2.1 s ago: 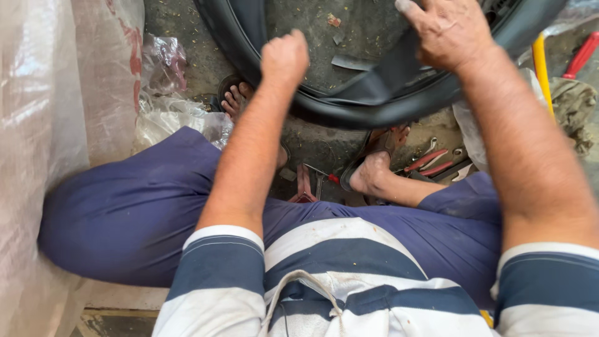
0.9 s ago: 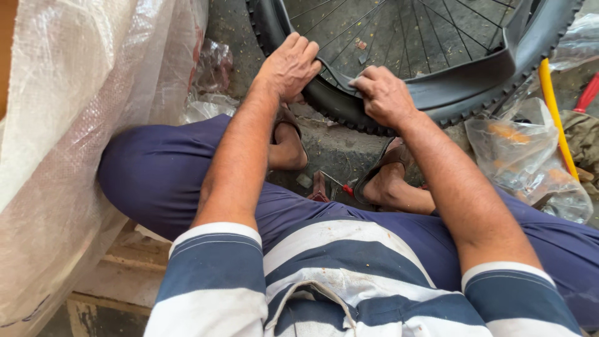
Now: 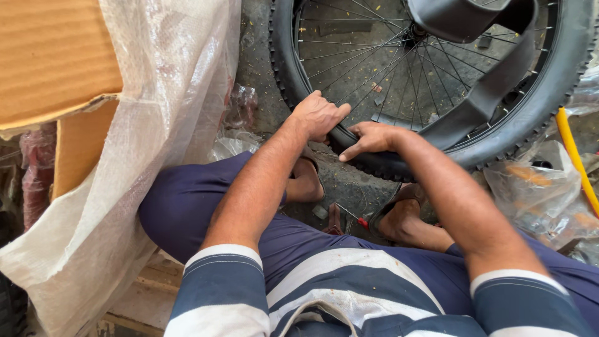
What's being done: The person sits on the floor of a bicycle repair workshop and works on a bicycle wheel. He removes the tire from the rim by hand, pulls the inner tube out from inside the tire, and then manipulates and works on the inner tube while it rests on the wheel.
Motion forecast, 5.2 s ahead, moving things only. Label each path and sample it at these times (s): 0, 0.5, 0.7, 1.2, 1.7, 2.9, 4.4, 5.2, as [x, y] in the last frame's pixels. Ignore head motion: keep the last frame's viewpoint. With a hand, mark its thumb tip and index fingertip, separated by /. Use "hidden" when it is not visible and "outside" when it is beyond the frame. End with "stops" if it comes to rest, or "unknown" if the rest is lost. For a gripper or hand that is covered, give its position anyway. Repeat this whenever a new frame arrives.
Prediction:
spoked bicycle wheel with black tire: [421, 51] [417, 67] [414, 72] [417, 80] [414, 90] [418, 95] [415, 69] [412, 86]
black rubber inner tube: [477, 105] [465, 115] [461, 119] [458, 122] [460, 113] [482, 117] [410, 74] [466, 109]
left hand: [324, 141]/[336, 116] [308, 152]/[302, 121] [304, 149]/[304, 122] [312, 125]/[304, 121] [354, 141]/[353, 129] [368, 170]/[366, 155] [319, 150]/[332, 110] [353, 148]/[354, 144]
right hand: [344, 160]/[346, 142] [323, 166]/[333, 143] [320, 168]/[330, 141] [327, 158]/[331, 136] [401, 144]/[393, 116] [393, 147]/[392, 145] [483, 56]/[481, 56] [404, 139]/[391, 123]

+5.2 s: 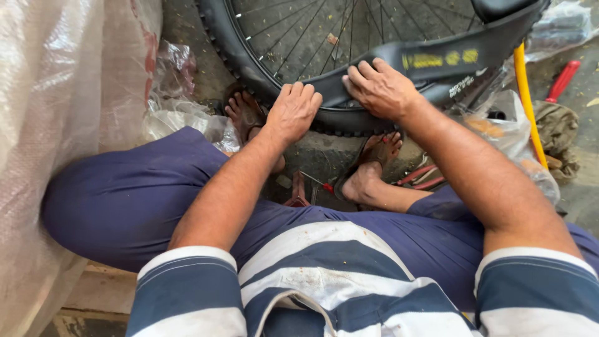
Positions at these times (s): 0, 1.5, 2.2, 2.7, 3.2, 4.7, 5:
spoked bicycle wheel with black tire: [370, 33] [371, 43] [374, 43] [373, 35] [376, 11] [371, 30] [374, 31]
black rubber inner tube: [426, 58] [427, 64] [427, 57] [427, 55] [424, 43] [392, 81] [407, 65]
left hand: [310, 109]/[311, 105] [287, 125]/[287, 107] [281, 121]/[262, 89] [280, 118]/[258, 79] [265, 106]/[246, 49] [327, 127]/[326, 121] [327, 124]/[326, 121]
right hand: [363, 96]/[349, 79] [298, 147]/[290, 109] [287, 138]/[282, 99] [276, 123]/[279, 96] [340, 143]/[344, 115] [394, 121]/[398, 75] [342, 75]/[311, 55]

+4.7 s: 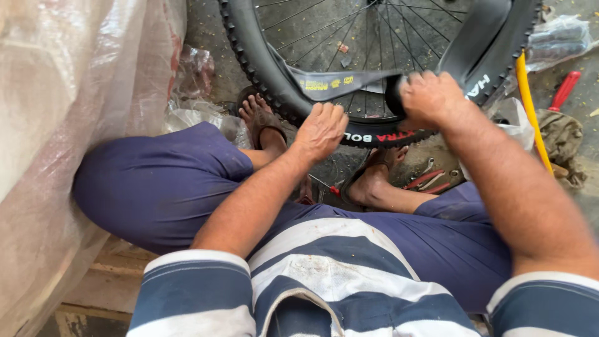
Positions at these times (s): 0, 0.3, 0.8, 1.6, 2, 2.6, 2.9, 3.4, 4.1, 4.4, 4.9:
spoked bicycle wheel with black tire: [379, 37] [381, 38] [381, 42] [379, 31] [378, 50] [371, 55] [368, 58] [367, 58] [355, 56] [358, 53] [362, 47]
black rubber inner tube: [398, 86] [412, 68] [424, 83] [431, 74] [436, 55] [450, 80] [419, 80] [426, 81] [377, 92] [408, 73] [418, 77]
left hand: [336, 129]/[335, 123] [336, 125]/[335, 122] [335, 124]/[335, 115] [332, 126]/[331, 121] [325, 124]/[326, 126] [309, 113]/[311, 108] [315, 116]/[315, 114] [316, 117]/[318, 116] [280, 89]/[281, 80] [315, 133]/[327, 119] [323, 122]/[324, 114]
right hand: [400, 124]/[404, 80] [351, 78]/[322, 59] [330, 103]/[327, 109] [266, 67]/[270, 97] [396, 104]/[380, 70] [407, 117]/[395, 111] [355, 121]/[342, 112] [353, 115]/[347, 112] [391, 101]/[367, 75] [367, 104]/[350, 80] [362, 78]/[357, 72]

